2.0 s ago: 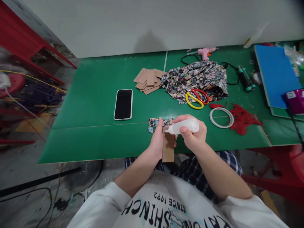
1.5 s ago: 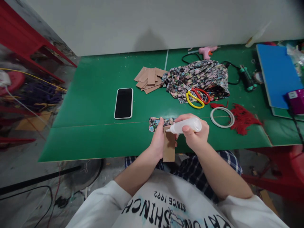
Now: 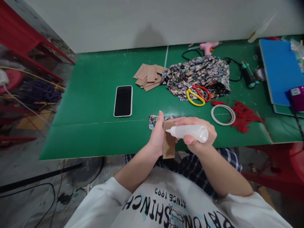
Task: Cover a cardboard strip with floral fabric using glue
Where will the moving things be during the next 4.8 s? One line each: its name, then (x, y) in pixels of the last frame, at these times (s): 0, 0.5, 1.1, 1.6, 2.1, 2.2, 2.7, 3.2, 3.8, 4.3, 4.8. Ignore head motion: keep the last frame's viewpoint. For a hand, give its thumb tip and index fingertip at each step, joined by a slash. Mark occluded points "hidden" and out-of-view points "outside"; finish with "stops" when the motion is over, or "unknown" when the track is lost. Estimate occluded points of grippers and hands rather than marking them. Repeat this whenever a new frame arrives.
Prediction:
brown cardboard strip: (169, 141) (168, 137) (166, 132) (171, 141) (171, 143) (170, 142) (162, 133) (169, 142) (170, 145) (166, 139) (168, 141)
small white glue bottle: (189, 132) (186, 139) (183, 146) (191, 130) (193, 129) (190, 134) (186, 152) (195, 134) (199, 128) (190, 147) (193, 138)
left hand: (162, 111)/(184, 119) (159, 108)/(183, 116) (159, 105)/(180, 112) (166, 111)/(184, 124) (166, 112)/(186, 127) (165, 111)/(186, 123) (154, 104)/(177, 111) (165, 111)/(184, 121) (167, 114)/(184, 127) (161, 109)/(182, 118) (164, 110)/(183, 120)
right hand: (184, 142)/(178, 127) (179, 152)/(174, 135) (175, 163)/(171, 144) (184, 133)/(180, 127) (185, 130)/(182, 126) (182, 139)/(179, 131) (174, 166)/(173, 148) (184, 134)/(184, 130) (188, 127)/(187, 125) (177, 149)/(178, 142) (180, 139)/(183, 135)

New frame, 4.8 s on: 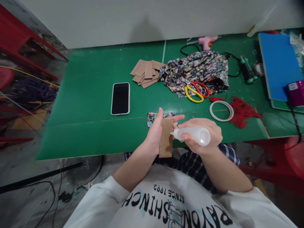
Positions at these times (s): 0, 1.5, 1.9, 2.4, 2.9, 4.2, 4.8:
brown cardboard strip: (166, 138) hidden (167, 140) (158, 130) (161, 130) (166, 139) (164, 136)
small white glue bottle: (192, 135) (183, 137) (185, 134) (186, 149) (182, 151) (188, 147) (193, 150)
right hand: (178, 135)/(181, 132) (169, 137)/(172, 137) (172, 133)/(174, 134) (173, 147)/(176, 146) (167, 153)/(173, 152) (172, 141)/(178, 141) (177, 150)/(181, 148)

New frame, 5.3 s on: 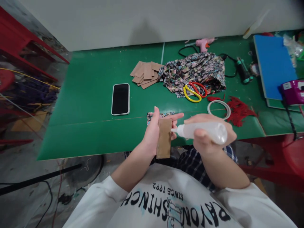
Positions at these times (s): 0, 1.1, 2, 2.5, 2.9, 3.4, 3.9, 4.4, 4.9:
brown cardboard strip: (164, 138) (169, 143) (160, 133) (165, 136) (165, 136) (164, 137) (164, 137) (163, 137) (153, 129)
small white glue bottle: (201, 132) (189, 136) (203, 94) (193, 108) (189, 120) (188, 123) (198, 121) (200, 103) (196, 104)
left hand: (157, 106)/(180, 117) (162, 110)/(183, 122) (148, 107)/(170, 108) (152, 108)/(174, 111) (153, 108)/(178, 113) (153, 107)/(176, 112) (153, 107)/(176, 115) (152, 107)/(176, 111) (140, 106)/(160, 106)
right hand: (190, 130)/(186, 127) (176, 134)/(177, 132) (209, 100)/(205, 95) (187, 108)/(188, 105) (176, 119)/(181, 116) (174, 127)/(181, 122) (187, 123)/(192, 115) (204, 110)/(204, 105) (189, 115)/(192, 102)

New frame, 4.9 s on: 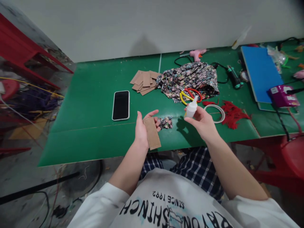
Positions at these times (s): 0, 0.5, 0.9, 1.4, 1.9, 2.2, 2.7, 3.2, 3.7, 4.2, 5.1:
brown cardboard strip: (152, 133) (151, 132) (150, 131) (151, 131) (171, 114) (164, 119) (159, 122) stops
small white glue bottle: (191, 108) (180, 102) stops
small floral fabric piece: (165, 123) (165, 123) (165, 123) (165, 123) (159, 123) (159, 126) stops
left hand: (140, 111)/(158, 111) (138, 111)/(154, 111) (136, 112)/(151, 110) (136, 114)/(150, 109) (150, 125)/(151, 116) (160, 142)/(155, 126) (156, 146)/(153, 133) (156, 145)/(154, 134) unknown
right hand: (185, 119)/(188, 107) (174, 109)/(176, 100) (181, 119)/(183, 112) (162, 145)/(157, 146) (183, 120)/(183, 121) (177, 117)/(179, 119) (170, 119)/(174, 121) (169, 120)/(173, 122) (168, 120)/(172, 122) (168, 120)/(172, 122) (171, 122)/(170, 119)

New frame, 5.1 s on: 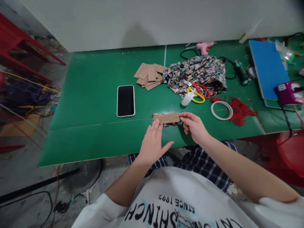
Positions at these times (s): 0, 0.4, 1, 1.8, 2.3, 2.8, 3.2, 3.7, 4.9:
right hand: (181, 118)/(179, 116) (183, 127)/(178, 118) (184, 128)/(181, 116) (184, 122)/(179, 118) (172, 121)/(167, 120) (168, 123)/(165, 122) (169, 123)/(166, 122) (181, 116)/(175, 114) (182, 120)/(178, 117)

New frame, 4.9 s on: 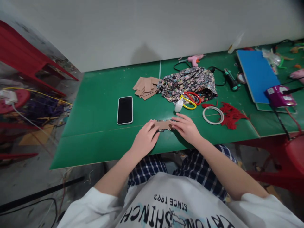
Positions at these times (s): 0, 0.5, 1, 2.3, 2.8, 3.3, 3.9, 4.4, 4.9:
right hand: (174, 126)/(170, 123) (173, 120)/(174, 118) (173, 120)/(170, 118) (170, 128)/(170, 125) (169, 128)/(168, 123) (170, 130)/(167, 126) (169, 136)/(165, 131) (184, 111)/(189, 103) (172, 137)/(167, 133)

